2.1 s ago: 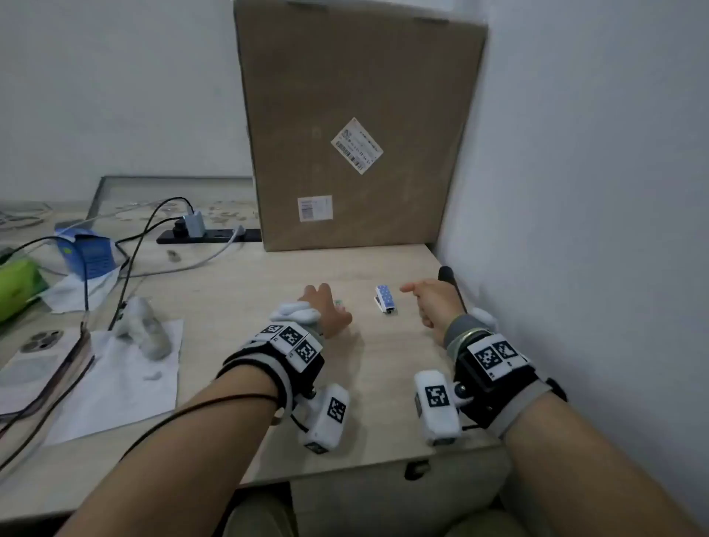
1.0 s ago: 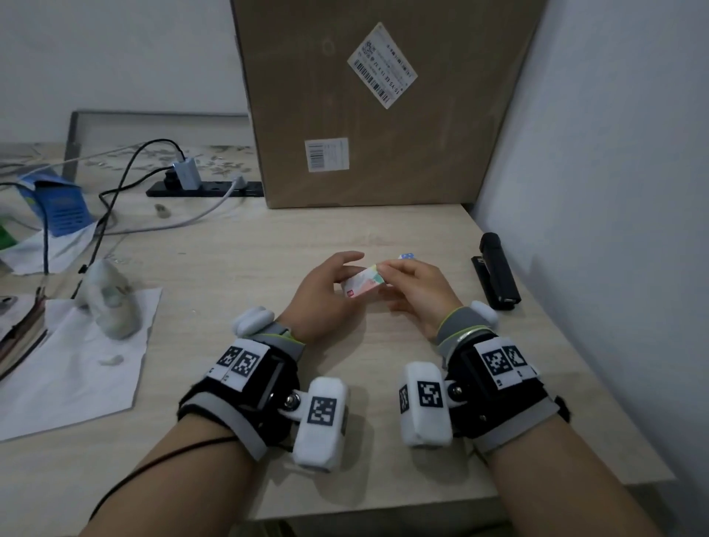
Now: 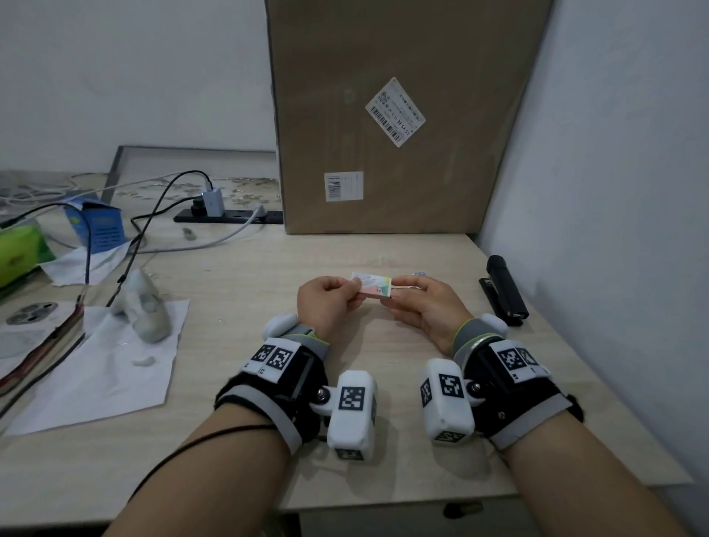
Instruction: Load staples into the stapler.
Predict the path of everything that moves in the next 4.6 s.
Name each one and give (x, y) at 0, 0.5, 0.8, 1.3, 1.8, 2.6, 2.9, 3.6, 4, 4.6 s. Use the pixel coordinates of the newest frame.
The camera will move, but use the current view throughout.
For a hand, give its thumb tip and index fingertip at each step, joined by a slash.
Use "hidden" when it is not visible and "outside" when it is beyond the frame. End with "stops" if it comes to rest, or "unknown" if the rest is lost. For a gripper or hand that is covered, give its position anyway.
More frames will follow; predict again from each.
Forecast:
small staple box: (372, 286) (371, 283) (369, 283) (369, 285) (358, 281) (362, 280) (369, 283) (367, 279) (366, 278) (374, 280)
strip of staples: hidden hidden hidden hidden hidden (384, 279) (391, 281) (412, 326) stops
left hand: (357, 279)/(357, 292) (365, 274)/(350, 276) (366, 283)/(352, 275) (388, 288)/(382, 283) (377, 279)/(378, 278) (376, 275)/(377, 278) (383, 281)/(376, 283) (388, 281)/(373, 280) (380, 279)/(377, 277) (387, 284)/(382, 275)
right hand: (391, 290)/(390, 281) (397, 288)/(393, 281) (400, 288)/(394, 278) (400, 285)/(393, 271) (391, 284)/(378, 277) (388, 282)/(391, 282) (397, 284)/(396, 281) (401, 271)/(402, 277) stops

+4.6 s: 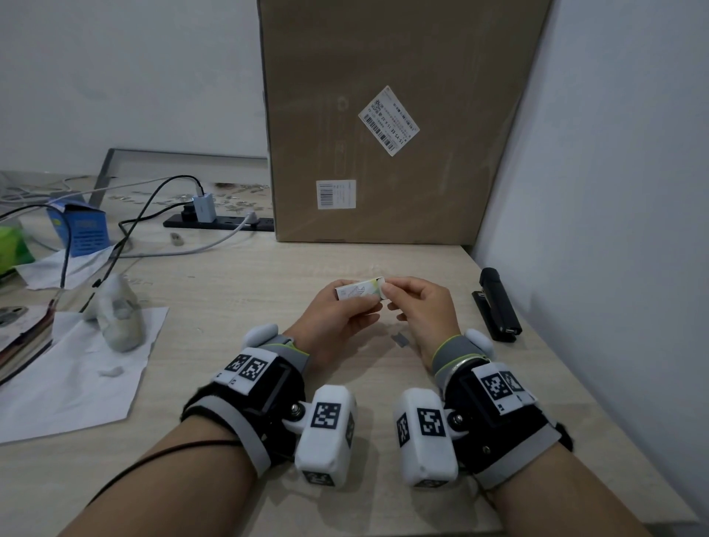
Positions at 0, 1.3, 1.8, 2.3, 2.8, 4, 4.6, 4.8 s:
small staple box: (360, 290) (328, 295) (332, 296) hidden hidden hidden hidden hidden
small blue and white stapler: hidden (412, 297) (391, 281) (381, 291) (396, 287) (331, 279) (365, 300) (365, 311)
strip of staples: (341, 335) (341, 335) (341, 335) hidden hidden (351, 323) (369, 292) (371, 291)
left hand: (374, 295)/(370, 285) (328, 292)/(318, 291) (364, 292)/(356, 279) (377, 303)/(369, 304) (380, 299)/(372, 287) (324, 284)/(336, 280) (365, 287)/(369, 295) (369, 287)/(368, 299)
right hand: (385, 285)/(381, 279) (412, 296)/(424, 280) (403, 290)/(399, 275) (369, 291)/(374, 288) (438, 266)/(408, 281) (350, 327)/(352, 327) (375, 292)/(373, 294) (372, 294)/(367, 289)

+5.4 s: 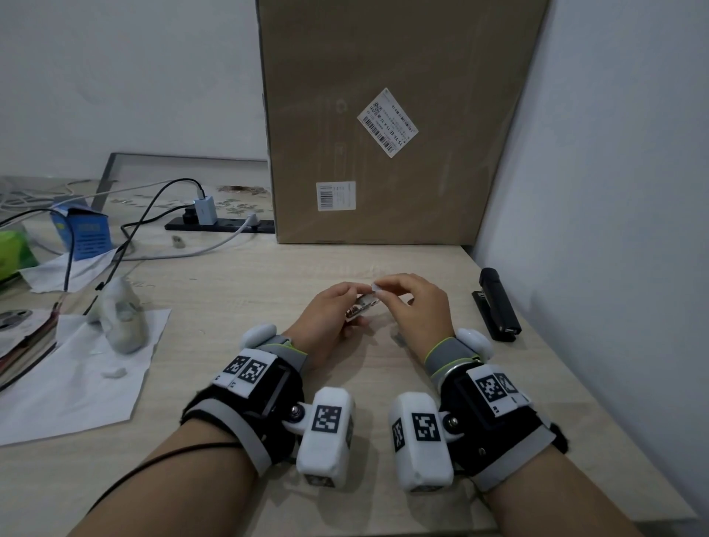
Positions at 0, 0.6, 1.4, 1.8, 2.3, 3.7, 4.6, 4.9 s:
small blue and white stapler: (363, 306) (356, 305) (369, 303) (362, 282) (341, 299) (421, 294) stops
large black stapler: (497, 304) (497, 304) (497, 304) (497, 304) (497, 304) (497, 304) (381, 283) (382, 289)
strip of staples: (376, 288) (359, 302) hidden hidden hidden hidden hidden hidden
left hand: (354, 291)/(374, 292) (353, 291)/(367, 297) (352, 289)/(372, 296) (333, 284)/(355, 286) (358, 275)/(375, 287) (343, 279)/(355, 288) (364, 283)/(363, 262) (368, 292)/(368, 293)
right hand: (378, 291)/(375, 286) (360, 304)/(359, 295) (354, 307)/(357, 283) (404, 267)/(384, 272) (361, 302)/(353, 273) (440, 287)/(466, 284) (391, 294)/(385, 267) (380, 298)/(380, 277)

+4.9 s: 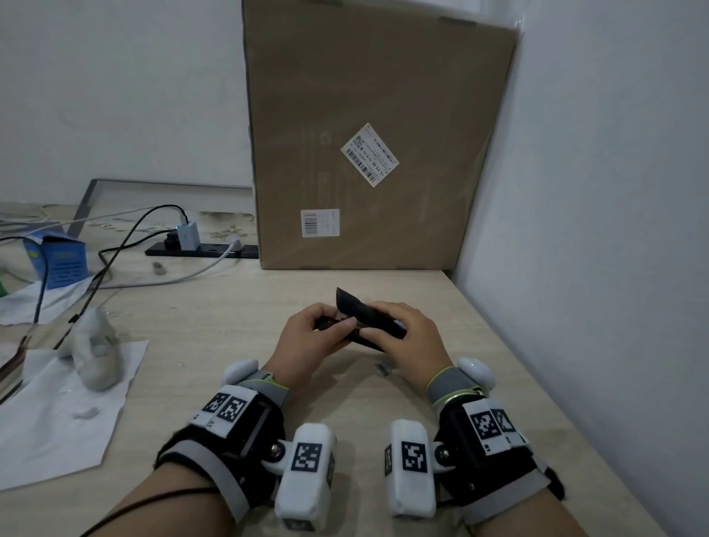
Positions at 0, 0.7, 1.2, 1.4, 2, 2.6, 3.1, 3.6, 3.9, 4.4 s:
large black stapler: (366, 320) (394, 321) (406, 311) (397, 326) (329, 302) (331, 309) (358, 324) (365, 340) (365, 343) (358, 351)
strip of staples: (383, 370) (383, 370) (383, 370) (383, 370) (383, 370) (380, 342) (375, 312) (374, 313) (365, 313) (347, 339)
left hand: (352, 321)/(351, 322) (352, 321)/(353, 320) (347, 312)/(353, 306) (350, 304)/(371, 323) (327, 300)/(343, 303) (324, 300)/(341, 306) (336, 305)/(363, 327) (341, 308)/(361, 340) (342, 307)/(361, 338) (346, 308)/(373, 345)
right hand: (364, 327)/(363, 306) (418, 287)/(419, 286) (463, 300)/(441, 302) (452, 298)/(434, 302) (386, 328)/(390, 338) (379, 344)/(385, 346) (382, 311)/(373, 305) (376, 318)/(370, 302) (369, 317)/(363, 308) (350, 340)/(343, 330)

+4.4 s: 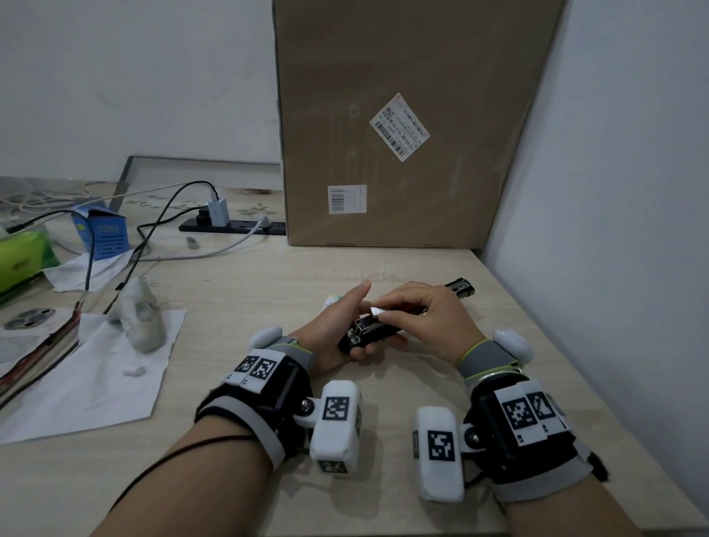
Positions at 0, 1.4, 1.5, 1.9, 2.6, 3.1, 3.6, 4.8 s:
large black stapler: (388, 323) (392, 326) (392, 326) (393, 328) (403, 296) (414, 294) (418, 294) (385, 309)
strip of staples: (377, 311) (374, 322) (374, 322) (372, 326) hidden hidden hidden hidden
left hand: (374, 283)/(401, 320) (379, 283)/(403, 323) (379, 283)/(403, 323) (382, 284)/(402, 327) (360, 270)/(392, 303) (356, 267)/(393, 300) (363, 292)/(379, 289) (359, 284)/(370, 300)
right hand: (379, 313)/(372, 303) (378, 325)/(372, 315) (377, 324)/(372, 315) (372, 330)/(368, 320) (471, 263)/(490, 250) (460, 264)/(453, 255) (438, 267)/(439, 251) (394, 303)/(390, 290)

